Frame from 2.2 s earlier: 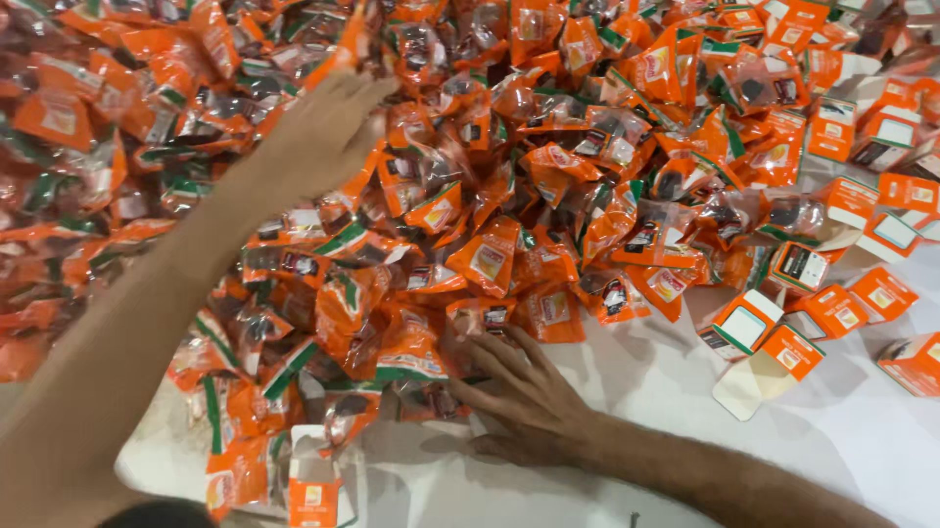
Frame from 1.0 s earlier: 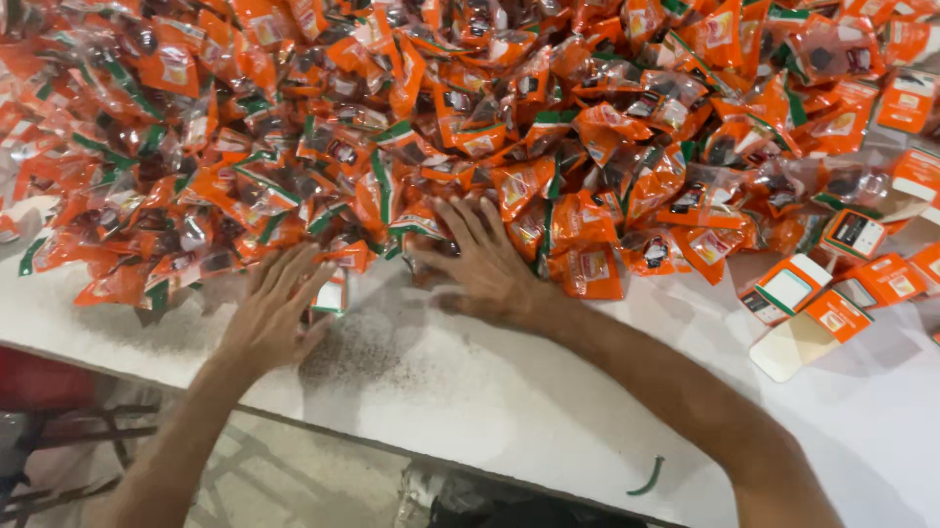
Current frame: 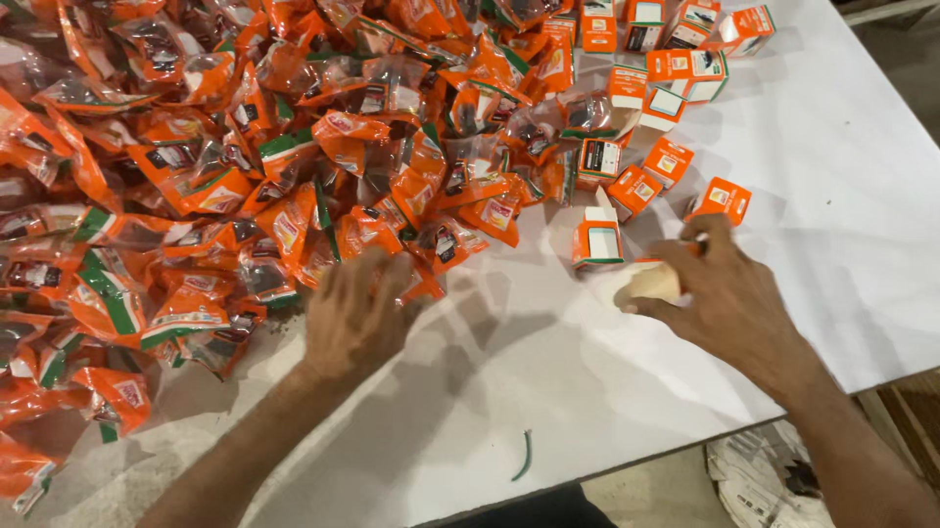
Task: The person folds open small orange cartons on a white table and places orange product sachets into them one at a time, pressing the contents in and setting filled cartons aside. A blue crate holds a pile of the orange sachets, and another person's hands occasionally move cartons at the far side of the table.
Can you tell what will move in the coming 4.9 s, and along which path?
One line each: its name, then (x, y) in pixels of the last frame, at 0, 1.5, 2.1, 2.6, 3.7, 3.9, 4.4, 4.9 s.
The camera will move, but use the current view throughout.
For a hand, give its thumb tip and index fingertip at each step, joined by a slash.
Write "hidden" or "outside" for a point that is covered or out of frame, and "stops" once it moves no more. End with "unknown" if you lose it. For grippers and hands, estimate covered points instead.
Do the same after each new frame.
small orange carton: (649, 283) (470, 346) (461, 343) (465, 354) (681, 256) stops
small orange carton: (598, 239) (598, 239) (598, 239) (598, 239) (598, 239) (587, 230) (554, 339) (532, 367)
orange product sachet: (411, 279) (475, 353) (463, 349) hidden hidden hidden hidden hidden
orange product sachet: (448, 243) (448, 243) (448, 243) (448, 243) (448, 243) (440, 234) (496, 325) (508, 378)
left hand: (427, 311)/(413, 262) (471, 374)/(470, 345) (466, 356)/(462, 334) (467, 352)/(470, 327) (521, 308)/(537, 280) (524, 236)/(525, 182) (476, 355)/(507, 303) (494, 399)/(474, 399)
right hand: (633, 305)/(656, 244) (487, 388)/(484, 336) (494, 378)/(485, 326) (512, 386)/(487, 361) (599, 314)/(652, 255) (570, 252)/(591, 197) (550, 371)/(567, 318) (524, 389)/(521, 330)

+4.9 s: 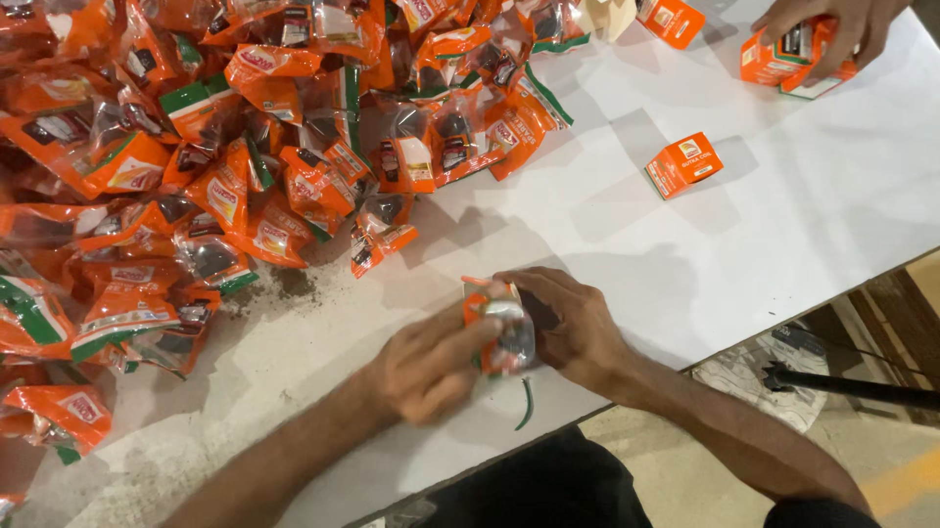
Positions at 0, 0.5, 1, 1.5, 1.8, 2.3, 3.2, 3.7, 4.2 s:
small orange carton: (521, 311) (492, 301) (488, 301) (481, 301) (491, 309) (497, 308) (731, 52) stops
small orange carton: hidden hidden hidden hidden (668, 21) (668, 21) (630, 92) (507, 277) (505, 304)
orange product sachet: (498, 326) (487, 297) (483, 300) (477, 290) hidden hidden hidden hidden hidden
orange product sachet: (380, 232) (380, 232) (380, 232) (380, 232) (380, 232) (380, 232) (402, 222) (387, 330) (491, 328)
left hand: (486, 349)/(464, 353) (495, 312)/(494, 295) (492, 295)/(475, 288) (479, 296)/(482, 295) (493, 331)/(497, 282) (489, 347)/(489, 322) (413, 259)/(408, 217) (424, 352)/(395, 312) (488, 347)/(480, 305)
right hand: (515, 335)/(505, 274) (516, 334)/(512, 277) (514, 335)/(521, 275) (514, 324)/(498, 278) (524, 331)/(514, 294) (521, 341)/(515, 288) (652, 81)/(655, 37) (509, 325)/(504, 266) (513, 333)/(497, 284)

